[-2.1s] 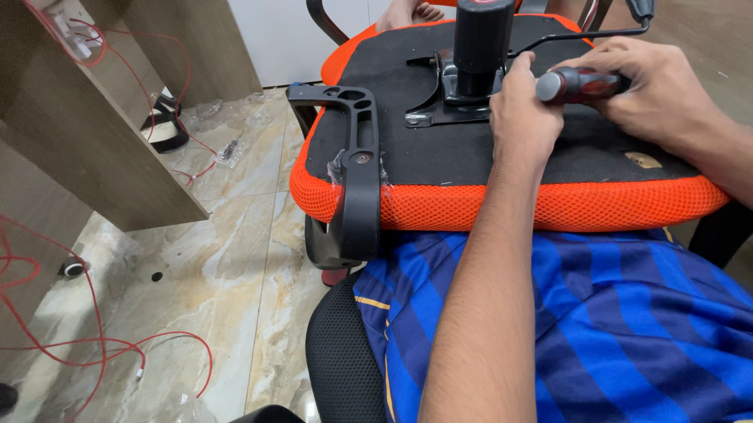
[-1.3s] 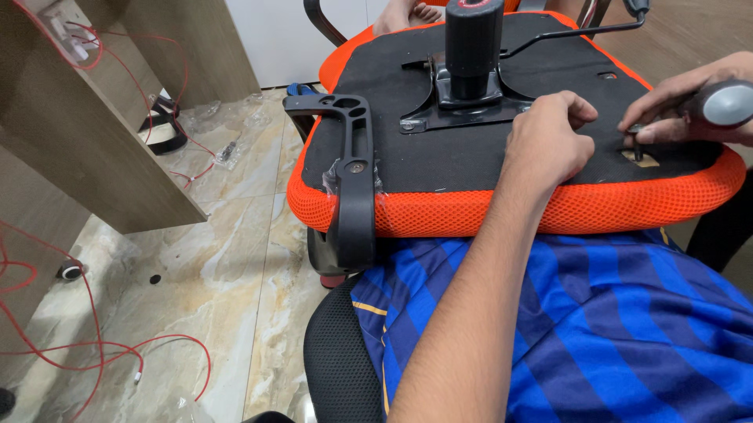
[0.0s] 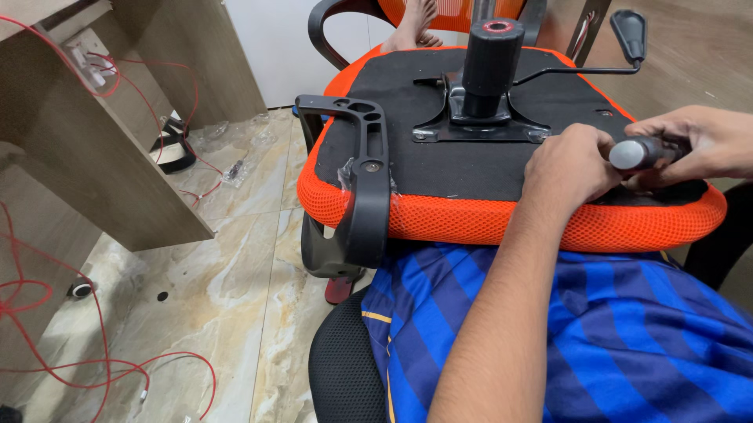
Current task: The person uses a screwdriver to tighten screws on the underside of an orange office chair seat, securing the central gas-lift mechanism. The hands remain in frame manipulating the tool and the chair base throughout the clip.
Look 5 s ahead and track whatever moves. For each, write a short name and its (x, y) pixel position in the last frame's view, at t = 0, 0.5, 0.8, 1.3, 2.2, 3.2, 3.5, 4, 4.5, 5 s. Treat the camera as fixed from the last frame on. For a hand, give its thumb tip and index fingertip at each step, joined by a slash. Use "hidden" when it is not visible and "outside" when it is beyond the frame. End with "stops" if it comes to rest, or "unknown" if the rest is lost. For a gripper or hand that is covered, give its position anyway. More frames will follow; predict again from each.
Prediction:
red and black screwdriver: (645, 153) (647, 143) (651, 137) (652, 142) (643, 137) (660, 135) (660, 132) (662, 128) (650, 129) (661, 123)
left hand: (623, 175)/(615, 157) (651, 188)/(622, 161) (632, 168)/(621, 157) (626, 171)/(617, 159) (631, 154)/(606, 157) (639, 162)/(616, 154) (640, 167)/(622, 156) (638, 171)/(623, 153) (630, 162)/(607, 153) (636, 165)/(615, 150)
right hand: (646, 187)/(636, 166) (652, 182)/(619, 148) (655, 176)/(632, 154) (653, 176)/(631, 149) (642, 171)/(633, 150) (662, 176)/(647, 149) (661, 169)/(654, 147) (664, 167)/(657, 142) (649, 164)/(658, 150) (654, 165)/(659, 141)

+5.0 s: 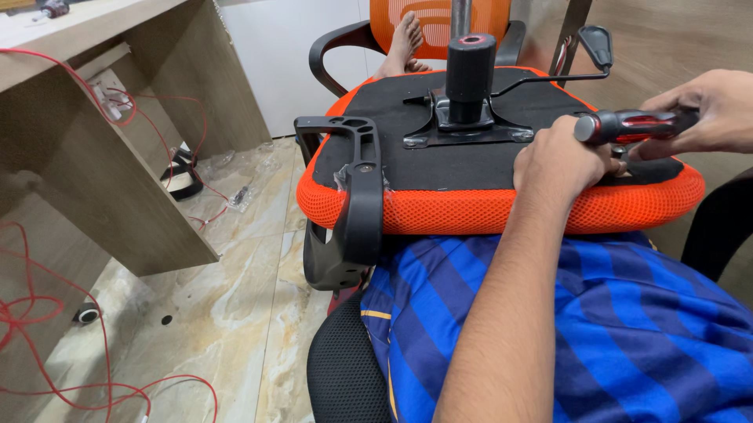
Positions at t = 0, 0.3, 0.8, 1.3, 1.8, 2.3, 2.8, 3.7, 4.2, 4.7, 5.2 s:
red and black screwdriver: (638, 126) (633, 130) (635, 136) (632, 136) (734, 59) (690, 59) (686, 62) (685, 66) (674, 57) stops
left hand: (614, 161)/(594, 150) (616, 161)/(597, 151) (621, 171)/(597, 153) (615, 167)/(590, 153) (633, 164)/(620, 143) (626, 166)/(621, 147) (626, 166)/(621, 146) (647, 147)/(636, 135) (647, 138)/(639, 128) (645, 137)/(642, 129) (648, 146)/(643, 129)
right hand: (635, 165)/(638, 143) (629, 163)/(628, 145) (625, 168)/(621, 148) (630, 169)/(626, 153) (739, 18)/(717, 14) (724, 25)/(701, 32) (710, 31)/(695, 31) (701, 38)/(676, 57) (693, 41)/(668, 49) (692, 35)/(656, 49) (691, 37)/(657, 52)

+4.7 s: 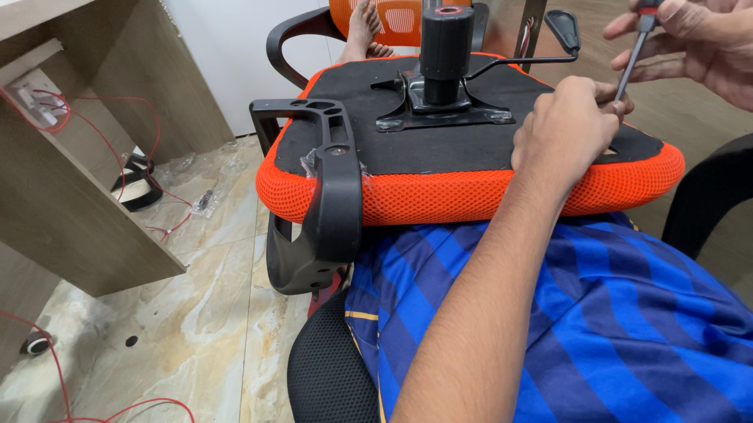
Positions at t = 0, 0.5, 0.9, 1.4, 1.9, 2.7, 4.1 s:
red and black screwdriver: (646, 24) (646, 27) (645, 38) (646, 45) (653, 17) (621, 25) (657, 19)
left hand: (624, 110)/(620, 103) (626, 120)/(619, 104) (624, 120)/(619, 114) (632, 120)/(621, 104) (623, 118)/(620, 112) (619, 119)/(611, 100) (629, 126)/(618, 104)
right hand: (667, 1)/(629, 19) (664, 4)/(630, 23) (649, 5)/(633, 27) (647, 17)/(633, 31) (654, 7)/outside (629, 62)/(600, 47) (635, 65)/(628, 59)

